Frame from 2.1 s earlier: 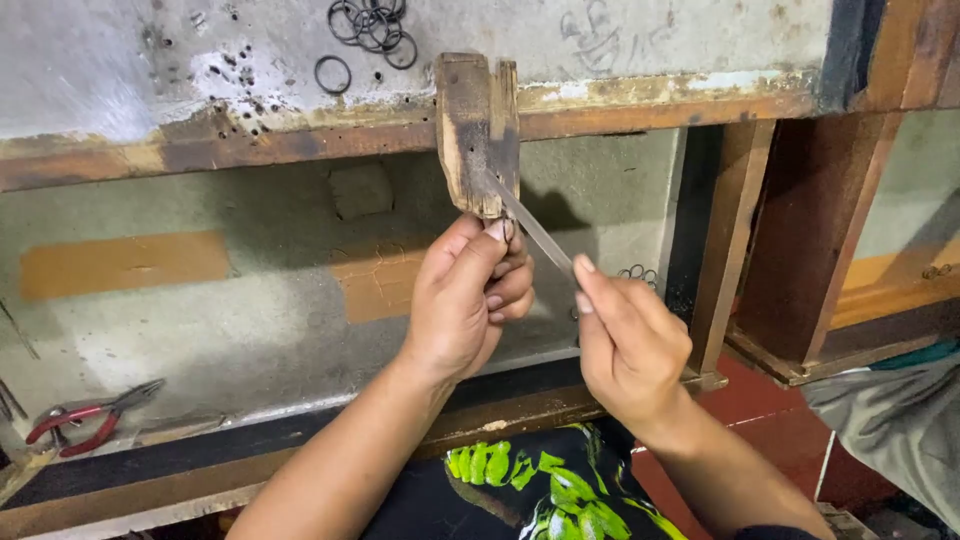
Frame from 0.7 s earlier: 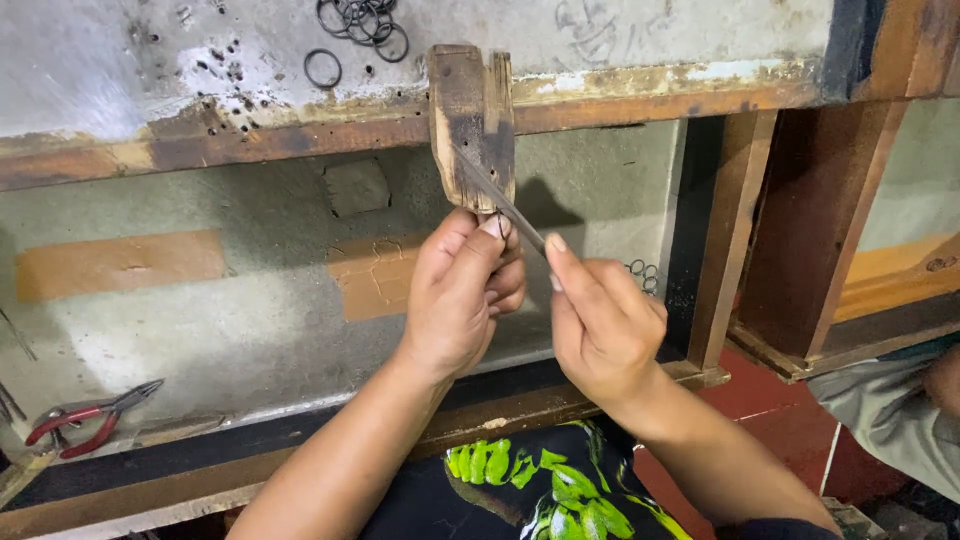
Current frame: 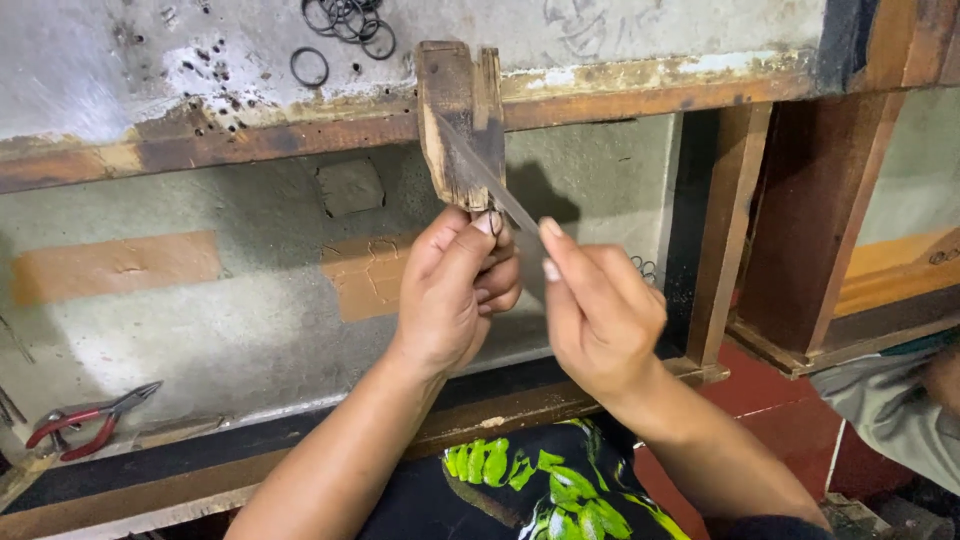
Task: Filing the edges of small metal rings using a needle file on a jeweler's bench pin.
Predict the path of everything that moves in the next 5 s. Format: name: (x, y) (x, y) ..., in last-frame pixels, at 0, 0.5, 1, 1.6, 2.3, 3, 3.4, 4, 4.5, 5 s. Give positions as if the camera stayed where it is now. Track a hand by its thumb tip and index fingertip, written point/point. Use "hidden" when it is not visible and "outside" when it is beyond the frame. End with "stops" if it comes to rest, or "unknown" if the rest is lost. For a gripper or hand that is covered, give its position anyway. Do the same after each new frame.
metal needle file: (495, 186) (481, 173) (480, 174) (497, 175) (508, 214) (503, 208) (556, 187) (595, 290) (605, 333) (604, 334)
small dark metal ring: (495, 224) (496, 222) (496, 223) (498, 224) (497, 225) (497, 225) (490, 224) (548, 355) (552, 404) (566, 428)
left hand: (494, 220)/(498, 242) (496, 220)/(499, 242) (497, 219)/(497, 243) (496, 219)/(497, 244) (497, 221)/(492, 245) (498, 221)/(496, 245) (496, 223)/(498, 244) (540, 356)/(547, 353) (535, 413)/(532, 393) (548, 440)/(546, 441)
right hand: (557, 260)/(541, 230) (551, 253)/(533, 220) (549, 251)/(530, 218) (560, 260)/(547, 227) (564, 278)/(548, 247) (564, 275)/(548, 241) (582, 262)/(586, 217) (570, 389)/(572, 347) (582, 408)/(571, 388) (581, 417)/(563, 399)

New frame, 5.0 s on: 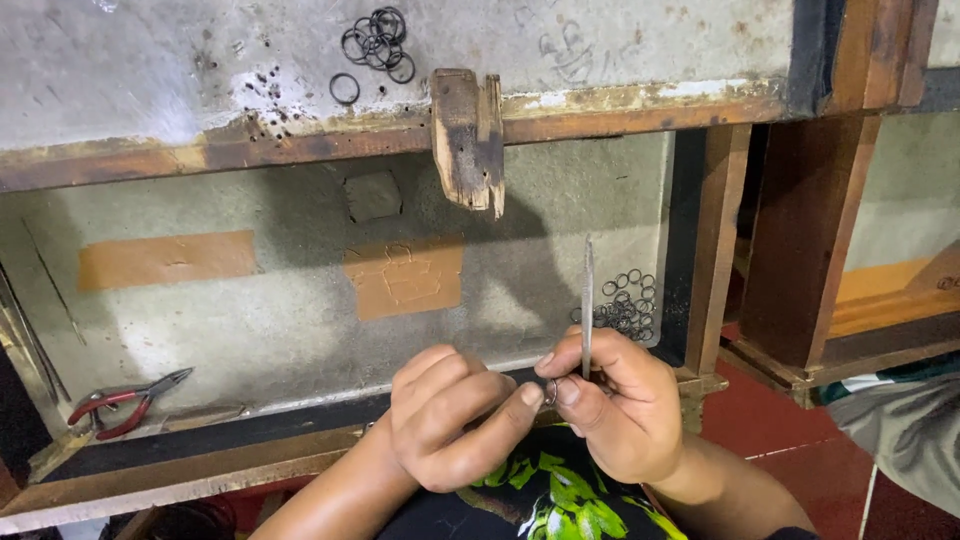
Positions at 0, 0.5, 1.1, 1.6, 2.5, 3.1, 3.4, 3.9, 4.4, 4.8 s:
metal needle file: (586, 312) (587, 314) (550, 367) (589, 356) (601, 347) (610, 349) (587, 323) (584, 310) (579, 321) (586, 351)
small dark metal ring: (549, 391) (551, 393) (551, 393) (551, 392) (570, 414) (550, 407) (548, 398) (550, 397) (543, 392) (533, 398)
left hand: (532, 398)/(528, 395) (536, 402)/(532, 402) (544, 403)/(536, 406) (527, 398)/(536, 394) (566, 444)/(557, 419) (527, 412)/(540, 404) (524, 395)/(539, 412) (526, 390)/(541, 409) (532, 400)/(534, 397) (528, 394)/(548, 389)
right hand: (564, 384)/(550, 372) (564, 385)/(551, 377) (567, 394)/(556, 365) (572, 387)/(563, 375) (581, 403)/(559, 394) (578, 415)/(568, 403) (571, 393)/(565, 397) (572, 389)/(567, 405) (562, 393)/(563, 401) (551, 421)/(563, 407)

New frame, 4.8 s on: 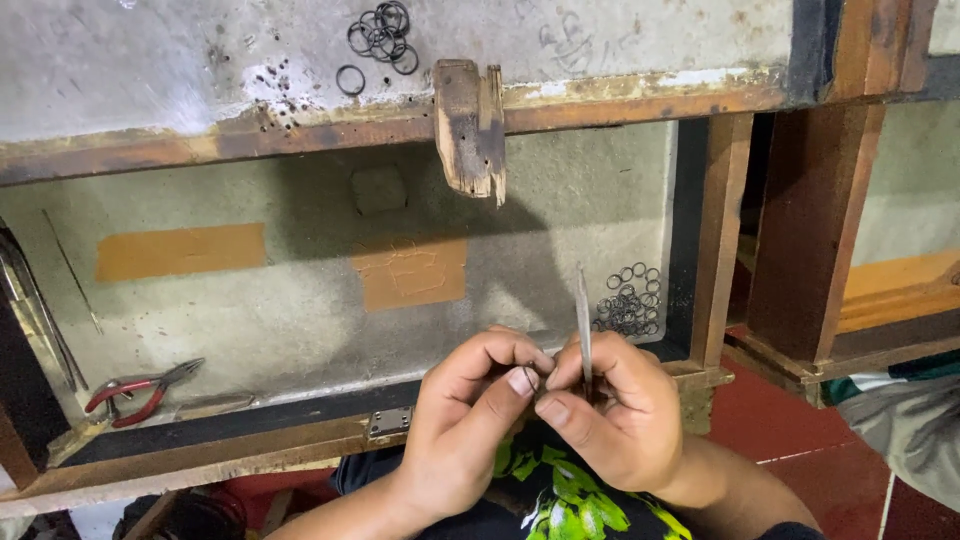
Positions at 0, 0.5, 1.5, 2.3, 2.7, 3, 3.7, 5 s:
metal needle file: (583, 333) (572, 324) (580, 395) (586, 403) (593, 396) (593, 389) (578, 370) (629, 266)
small dark metal ring: (531, 378) (531, 380) (541, 411) (549, 433) (555, 434) (556, 430) (550, 418) hidden
left hand: (525, 373)/(545, 369) (522, 373)/(537, 357) (524, 421)/(523, 398) (547, 441)/(531, 443) (539, 438)/(537, 448) (535, 436)/(539, 441) (534, 433)/(533, 416) (499, 305)/(491, 287)
right hand: (548, 401)/(561, 389) (539, 394)/(554, 379) (557, 411)/(550, 394) (557, 423)/(547, 410) (563, 420)/(552, 408) (565, 418)/(552, 405) (565, 410)/(551, 394) (630, 300)/(620, 291)

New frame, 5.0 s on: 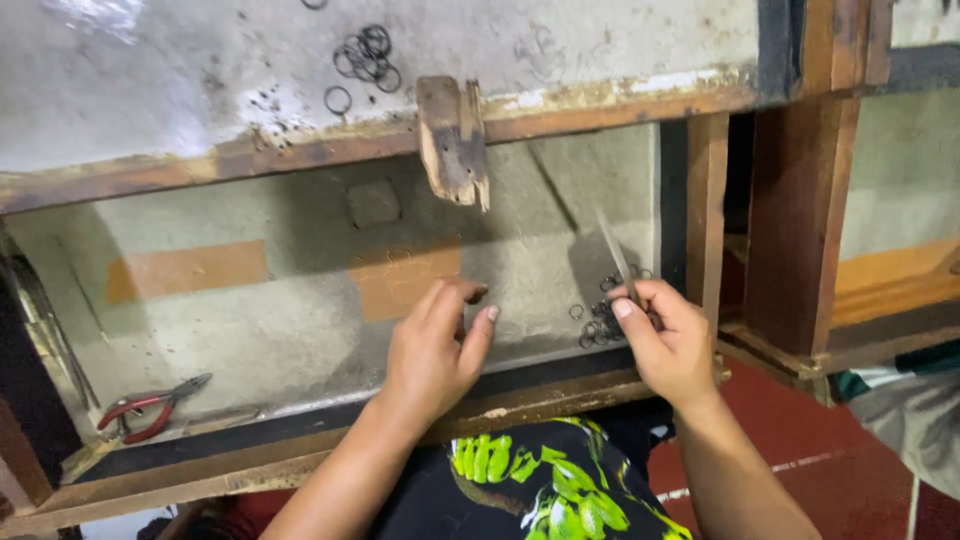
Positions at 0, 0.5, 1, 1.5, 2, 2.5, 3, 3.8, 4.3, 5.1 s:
metal needle file: (621, 267) (617, 242) (624, 236) (627, 232) (628, 235) (626, 232) (629, 228) (619, 234) (615, 230) (606, 251)
left hand: (494, 310)/(485, 292) (484, 299)/(471, 265) (477, 300)/(462, 266) (474, 308)/(460, 281) (473, 310)/(462, 280) (468, 307)/(459, 279) (454, 291)/(450, 278) (382, 281)/(423, 223) (480, 311)/(475, 279) (483, 329)/(484, 306)
right hand: (623, 300)/(613, 292) (624, 289)/(612, 282) (628, 289)/(619, 282) (630, 290)/(620, 282) (630, 291)/(619, 282) (629, 290)/(619, 282) (633, 292)/(624, 281) (625, 293)/(615, 293) (619, 283)/(609, 292) (607, 304)/(603, 321)

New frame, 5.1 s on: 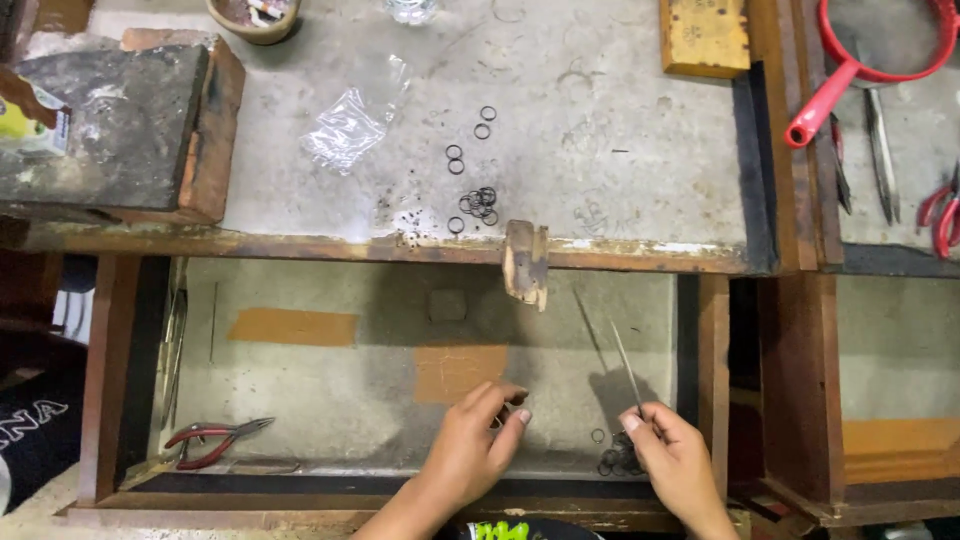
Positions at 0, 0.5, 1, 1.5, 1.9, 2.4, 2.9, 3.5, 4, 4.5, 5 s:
metal needle file: (629, 370) (623, 361) (610, 361) (541, 359) (550, 328) (542, 331) (530, 354) (528, 387) (545, 364) (536, 354) (536, 339)
small dark metal ring: (454, 225) (454, 225) (503, 309) (553, 396) (542, 371) (539, 381) (538, 393) (541, 402) (549, 386) (546, 382) (557, 380)
left hand: (522, 411)/(524, 395) (443, 275)/(441, 256) (428, 238)/(444, 237) (556, 397)/(558, 406) (538, 372)/(541, 365) (533, 374)/(534, 371) (535, 382)/(530, 381) (533, 393)/(528, 392) (543, 377)/(544, 380) (543, 374)/(540, 377) (556, 383)/(546, 368)
right hand: (627, 418)/(623, 434) (632, 404)/(627, 419) (624, 408)/(620, 423) (569, 411)/(562, 399) (551, 363)/(552, 361) (539, 379)/(552, 380) (543, 387)/(550, 387) (548, 395)/(550, 394) (549, 380)/(561, 376) (553, 372)/(561, 368) (556, 364)/(555, 367)

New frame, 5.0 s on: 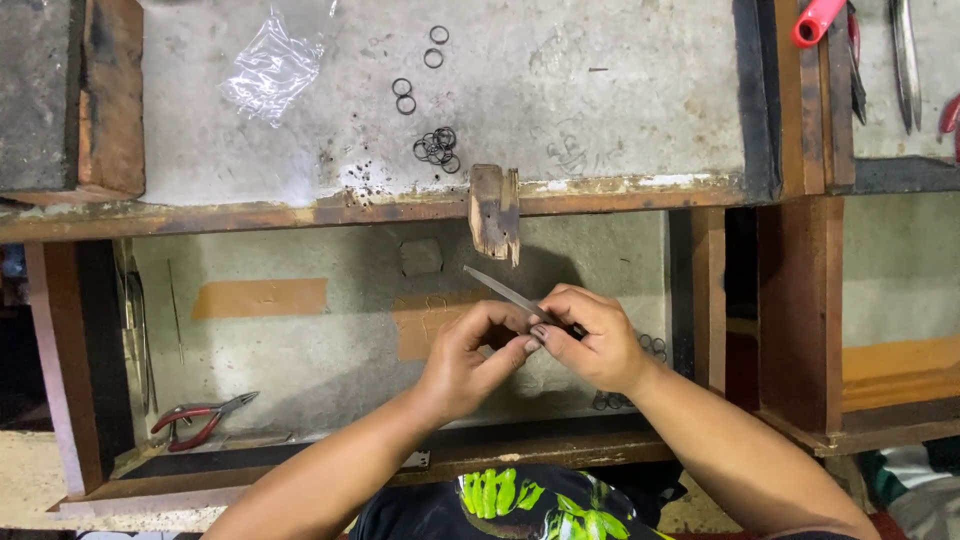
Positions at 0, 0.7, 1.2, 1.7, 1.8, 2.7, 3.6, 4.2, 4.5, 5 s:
metal needle file: (510, 295) (541, 251) (532, 267) (531, 272) (530, 270) (535, 274) (520, 254) (516, 254) (535, 256) (502, 247)
small dark metal ring: (537, 336) (510, 271) (506, 263) (509, 265) (509, 264) (508, 265) (507, 264) (503, 263) (507, 266) (508, 270)
left hand: (534, 341)/(522, 327) (507, 276)/(511, 281) (508, 269)/(502, 278) (512, 270)/(502, 277) (511, 271)/(503, 277) (512, 268)/(502, 276) (507, 272)/(499, 280) (506, 269)/(500, 283) (511, 269)/(500, 278) (509, 269)/(509, 264)
right hand: (532, 322)/(533, 323) (576, 304)/(554, 293) (572, 316)/(555, 282) (562, 318)/(549, 283) (563, 319)/(549, 283) (562, 324)/(552, 288) (555, 298)/(545, 274) (552, 299)/(542, 279) (568, 287)/(550, 273) (535, 268)/(530, 264)

